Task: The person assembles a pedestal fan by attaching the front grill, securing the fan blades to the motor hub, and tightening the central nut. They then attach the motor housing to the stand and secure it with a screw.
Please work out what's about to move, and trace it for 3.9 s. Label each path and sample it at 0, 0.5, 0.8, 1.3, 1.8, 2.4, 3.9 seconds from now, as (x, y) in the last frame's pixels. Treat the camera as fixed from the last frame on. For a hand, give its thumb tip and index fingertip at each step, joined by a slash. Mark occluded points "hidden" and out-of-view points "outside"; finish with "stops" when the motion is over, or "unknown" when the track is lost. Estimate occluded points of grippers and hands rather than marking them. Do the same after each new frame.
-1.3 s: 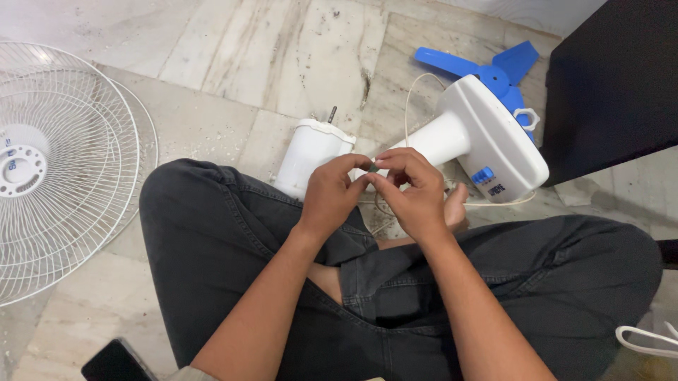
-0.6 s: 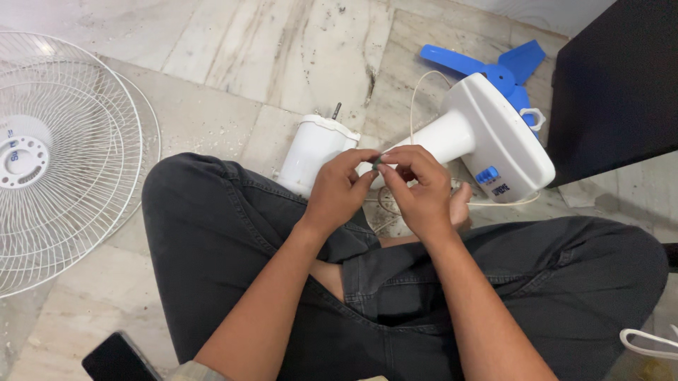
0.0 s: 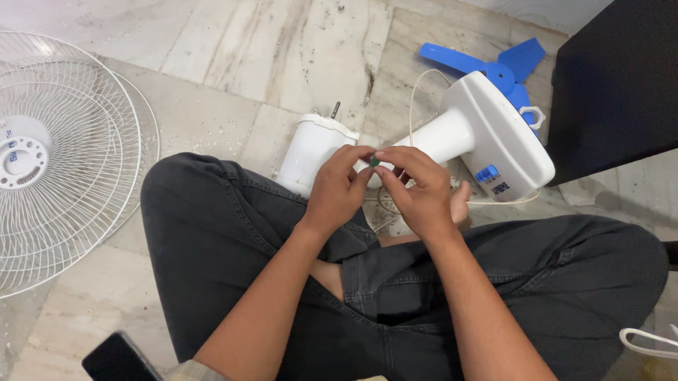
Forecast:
left hand: (369, 170)/(374, 151) (372, 172)/(369, 158) (369, 169)/(375, 153) (370, 172)/(381, 155) (366, 166)/(377, 146) (365, 179)/(366, 173) (366, 174)/(364, 174)
right hand: (380, 170)/(379, 154) (395, 161)/(384, 154) (387, 168)/(383, 154) (387, 164)/(388, 155) (390, 163)/(387, 144) (387, 164)/(392, 142) (390, 158)/(395, 143)

